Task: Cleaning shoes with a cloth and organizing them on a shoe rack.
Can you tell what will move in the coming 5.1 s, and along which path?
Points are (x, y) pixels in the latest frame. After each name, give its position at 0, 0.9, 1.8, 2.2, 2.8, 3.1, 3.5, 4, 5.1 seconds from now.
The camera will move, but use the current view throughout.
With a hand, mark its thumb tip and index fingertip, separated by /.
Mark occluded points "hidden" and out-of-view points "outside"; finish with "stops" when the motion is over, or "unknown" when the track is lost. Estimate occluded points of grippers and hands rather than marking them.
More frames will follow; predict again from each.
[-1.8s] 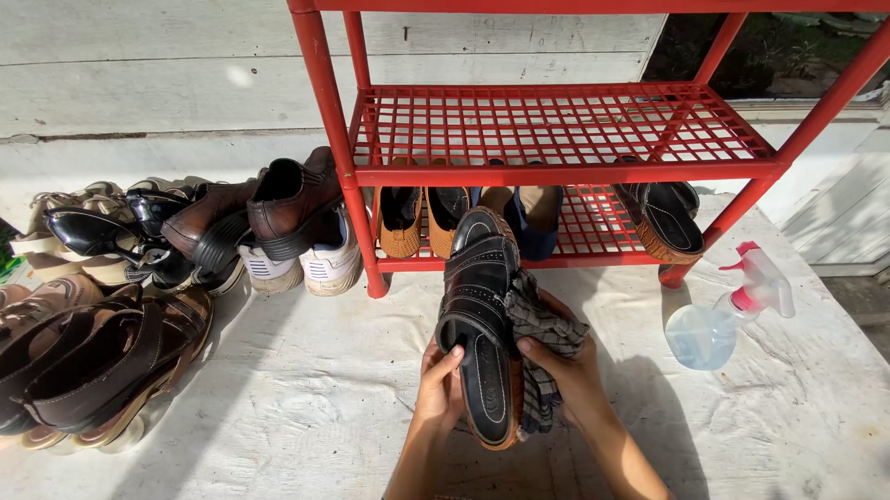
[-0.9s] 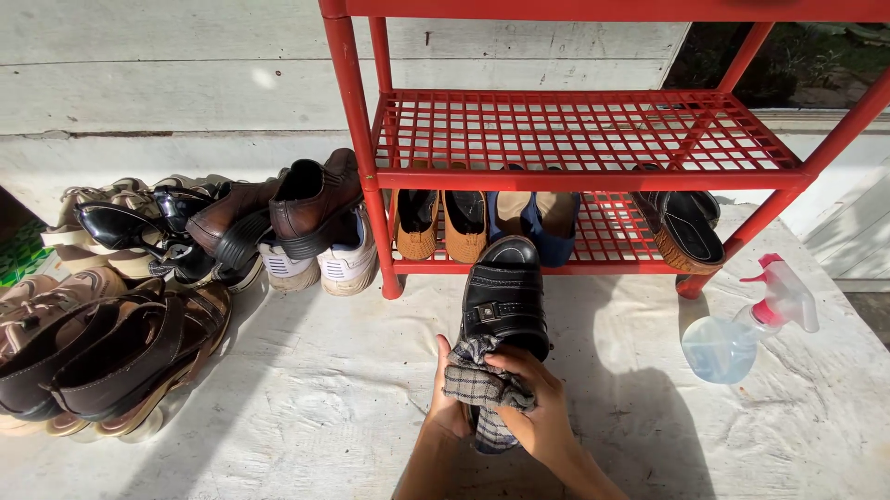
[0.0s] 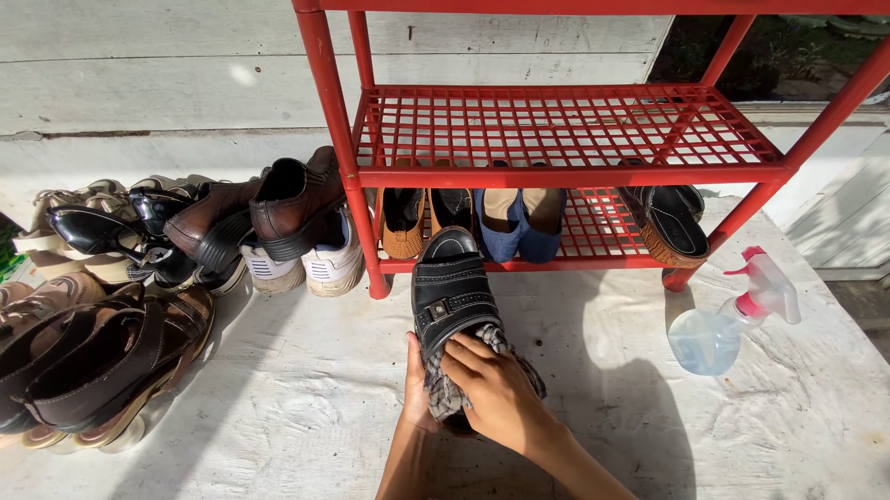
black buckled slide sandal: (456, 317) (439, 321) (461, 321) (487, 362) (473, 327) (484, 364) (483, 336) (461, 312) (439, 310)
gray checkered cloth: (462, 367) (502, 416) (578, 367) (477, 301) (598, 330) (479, 292) (531, 298) (484, 360) (495, 389)
left hand: (407, 334)/(453, 324) (392, 334)/(446, 321) (414, 333)/(461, 327) (457, 346)/(473, 324) (441, 342)/(470, 327) (463, 352)/(471, 327) (446, 350)/(491, 345) (420, 337)/(468, 330) (399, 337)/(450, 319)
right hand: (469, 392)/(445, 358) (478, 440)/(468, 404) (589, 377)/(593, 336) (480, 353)/(469, 306) (583, 318)/(586, 305) (475, 333)/(464, 303) (533, 275)/(530, 270) (487, 366)/(503, 340) (500, 427)/(463, 389)

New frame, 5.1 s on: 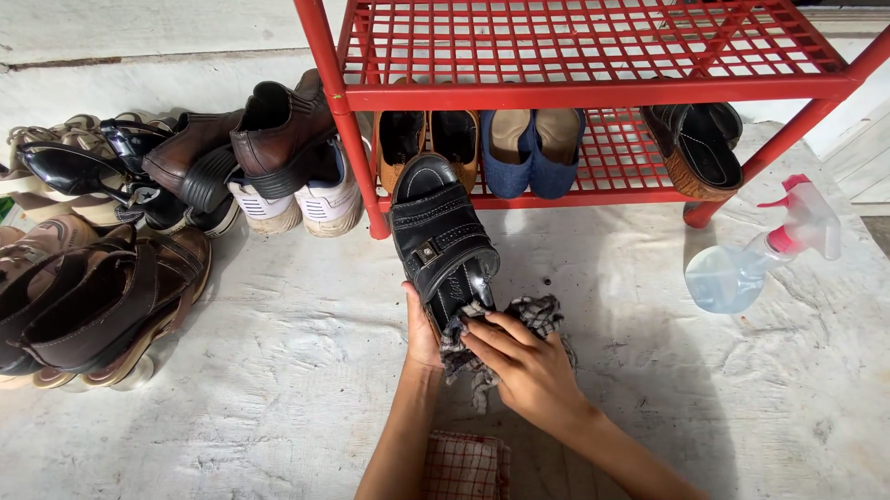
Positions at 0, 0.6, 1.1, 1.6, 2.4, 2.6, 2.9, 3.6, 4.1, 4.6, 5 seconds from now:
black buckled slide sandal: (442, 253) (471, 259) (454, 257) (458, 269) (604, 218) (649, 173) (632, 150) (600, 146) stops
gray checkered cloth: (501, 333) (503, 392) (471, 318) (513, 300) (630, 319) (651, 255) (612, 193) (633, 237) (620, 285) stops
dark brown cross-strap sandal: (39, 300) (39, 300) (39, 300) (39, 300) (39, 300) (39, 300) (39, 300) (39, 300) (39, 300) outside outside
left hand: (402, 281)/(454, 263) (425, 285)/(472, 273) (410, 288)/(467, 275) (417, 284)/(466, 268) (577, 255)/(563, 216) (592, 269)/(592, 249) (539, 292)/(543, 281) (520, 286)/(527, 282) (314, 245)/(323, 229) (84, 286)/(43, 280) (83, 290)/(77, 278)
right hand: (505, 371)/(468, 334) (529, 387)/(502, 357) (477, 373)/(461, 321) (523, 322)/(526, 290) (608, 330)/(633, 309) (636, 259)/(652, 247) (611, 209)/(636, 196) (615, 251)/(662, 227) (430, 305)/(446, 267) (139, 314)/(182, 266) (117, 301)/(159, 277)

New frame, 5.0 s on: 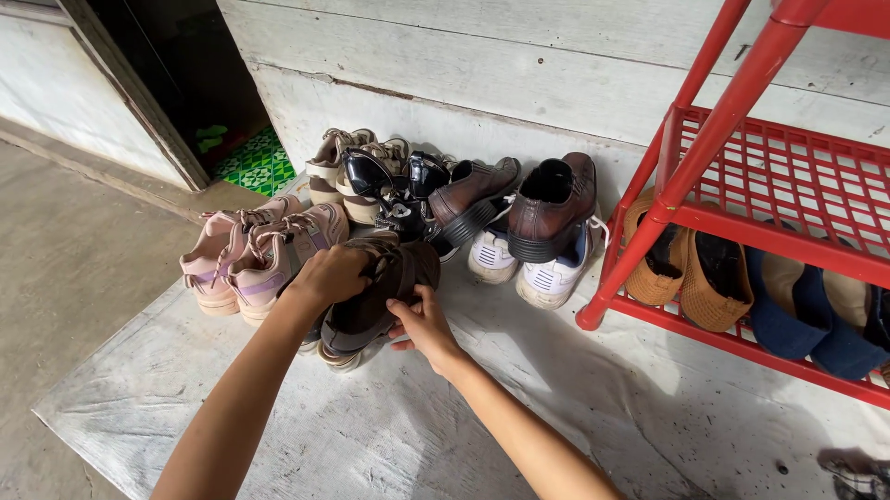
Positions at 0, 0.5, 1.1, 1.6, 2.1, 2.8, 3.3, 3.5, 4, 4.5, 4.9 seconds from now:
gray checkered cloth: (859, 475) (859, 475) (859, 475) (859, 475) outside (722, 395) (680, 469) (704, 409) outside outside (735, 384)
dark brown cross-strap sandal: (373, 303) (531, 370) (713, 434) (802, 467) (803, 438) (712, 421) (669, 378) (715, 400) (713, 410) (701, 417) (700, 444)
dark brown cross-strap sandal: (317, 294) (489, 378) (684, 414) (725, 451) stops
left hand: (365, 283)/(362, 270) (507, 357)/(499, 347) (720, 441)/(691, 404) (779, 444)/(750, 412) (786, 437)/(856, 461) (695, 399)/(743, 408) (668, 416)/(686, 421) (709, 434)/(709, 401) (715, 426)/(753, 446) (722, 414)/(754, 441) (727, 438)/(750, 444)
right hand: (390, 301)/(409, 289) (563, 369)/(555, 349) (765, 455)/(741, 427) outside/(869, 470) outside (795, 476)/(817, 441) outside (772, 440)/(792, 403) outside outside (795, 407)/(812, 391)

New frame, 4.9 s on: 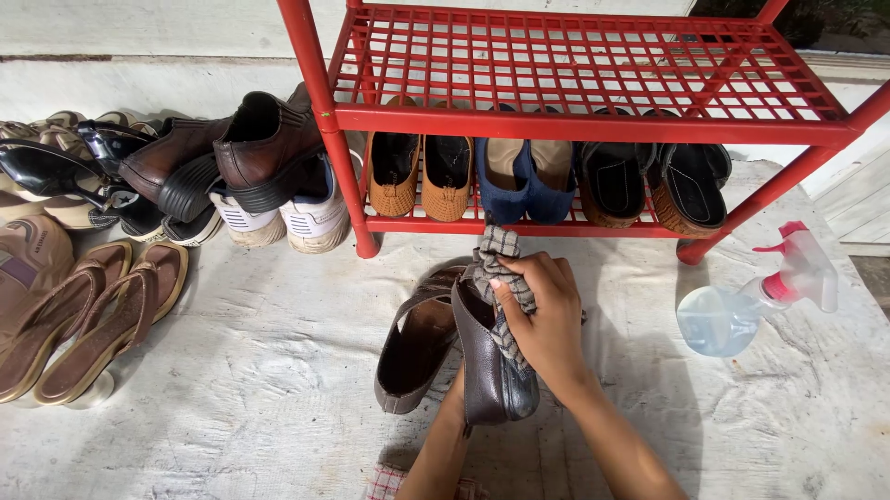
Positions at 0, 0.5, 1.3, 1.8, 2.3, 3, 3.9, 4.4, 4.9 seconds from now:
gray checkered cloth: (503, 281) (520, 398) (524, 397) (555, 332) (554, 328) (504, 361) (492, 352) (525, 390) (487, 371)
dark brown cross-strap sandal: (489, 342) (479, 316) (485, 305) (508, 320) (516, 324) (458, 303) (489, 274) (476, 292) (481, 278)
left hand: (499, 330)/(518, 328) (486, 311)/(507, 314) (438, 305)/(497, 295) (475, 323)/(486, 286) (480, 325)/(499, 294) (425, 312)/(473, 298) (467, 316)/(459, 282) (452, 312)/(461, 290) (461, 319)/(463, 285)
right hand: (493, 290)/(503, 271) (516, 420)/(517, 394) (517, 402)/(523, 360) (538, 331)/(547, 297) (528, 363)/(521, 321) (502, 363)/(505, 332) (503, 352)/(478, 317) (516, 414)/(495, 381) (493, 359)/(480, 332)

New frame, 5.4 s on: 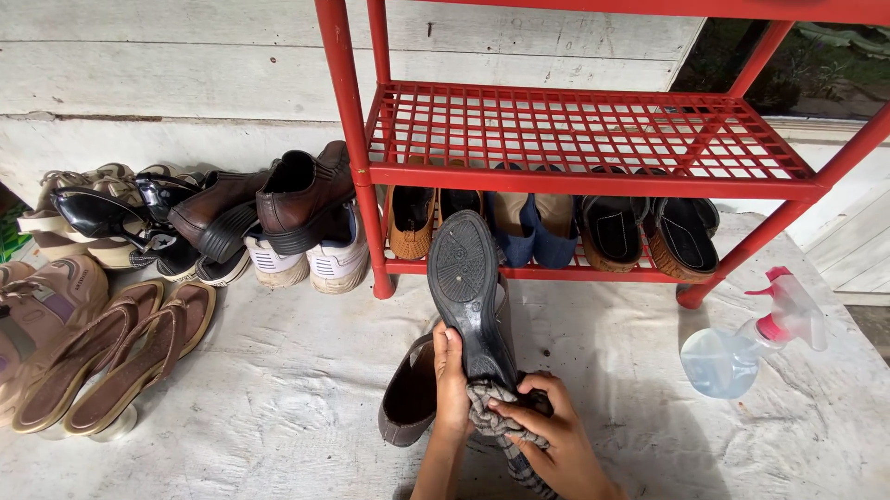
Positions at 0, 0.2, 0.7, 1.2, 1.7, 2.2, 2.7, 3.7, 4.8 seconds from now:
gray checkered cloth: (506, 422) (512, 373) (521, 382) (570, 292) (584, 309) (571, 291) (587, 308) (604, 322) (569, 310)
dark brown cross-strap sandal: (473, 306) (517, 301) (500, 310) (536, 347) (537, 354) (534, 364) (539, 382) (571, 392) (528, 381)
left hand: (448, 329)/(463, 314) (478, 340)/(497, 332) (468, 337)/(491, 328) (545, 372)/(534, 332) (541, 387)/(525, 322) (539, 379)/(525, 323) (553, 411)/(555, 367) (579, 428)/(582, 383) (545, 400)/(542, 358)
right hand: (509, 434)/(495, 401) (500, 381)/(498, 353) (488, 428)/(503, 391) (562, 271)/(582, 259) (579, 296)/(604, 283) (571, 273)/(574, 263) (530, 302)/(549, 287) (588, 260)/(591, 258) (537, 320)/(548, 295)

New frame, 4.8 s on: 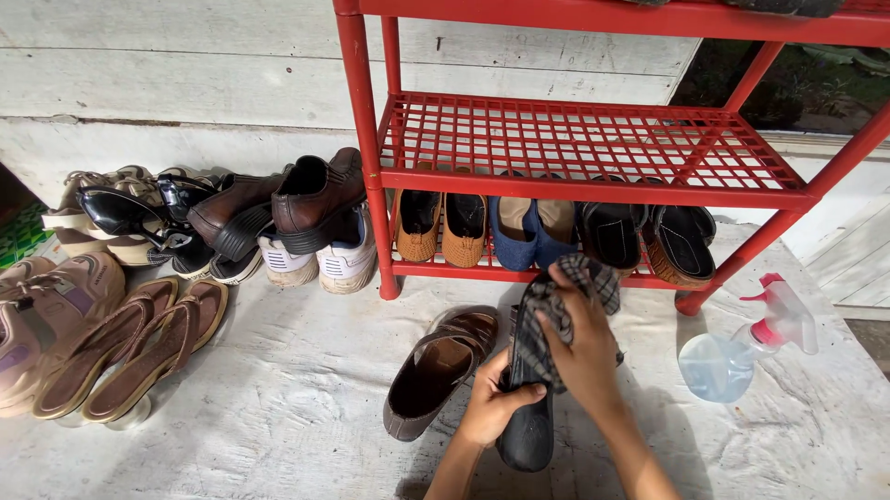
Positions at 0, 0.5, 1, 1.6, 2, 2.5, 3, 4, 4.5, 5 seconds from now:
gray checkered cloth: (567, 306) (583, 297) (572, 286) (578, 294) (567, 312) (629, 313) (536, 293) (512, 404) (544, 393) (564, 370)
dark brown cross-strap sandal: (528, 375) (548, 378) (545, 375) (549, 379) (531, 376) (526, 353) (511, 355) (481, 320) (474, 318) (511, 321)
left hand: (545, 393)/(542, 353) (558, 410)/(560, 371) (551, 409)/(553, 364) (553, 413)/(555, 363) (544, 395)/(547, 357) (521, 385)/(525, 331) (509, 369)/(510, 327) (481, 333)/(474, 310) (460, 335)/(454, 302) (478, 331)/(493, 316)
right hand: (537, 315)/(548, 291) (583, 274)/(592, 255) (561, 258)/(575, 243) (565, 266)/(582, 248) (535, 306)/(555, 295) (679, 255)/(653, 260) (540, 281)/(552, 262) (510, 425)/(494, 389) (555, 355)/(544, 363) (530, 376)/(544, 354)

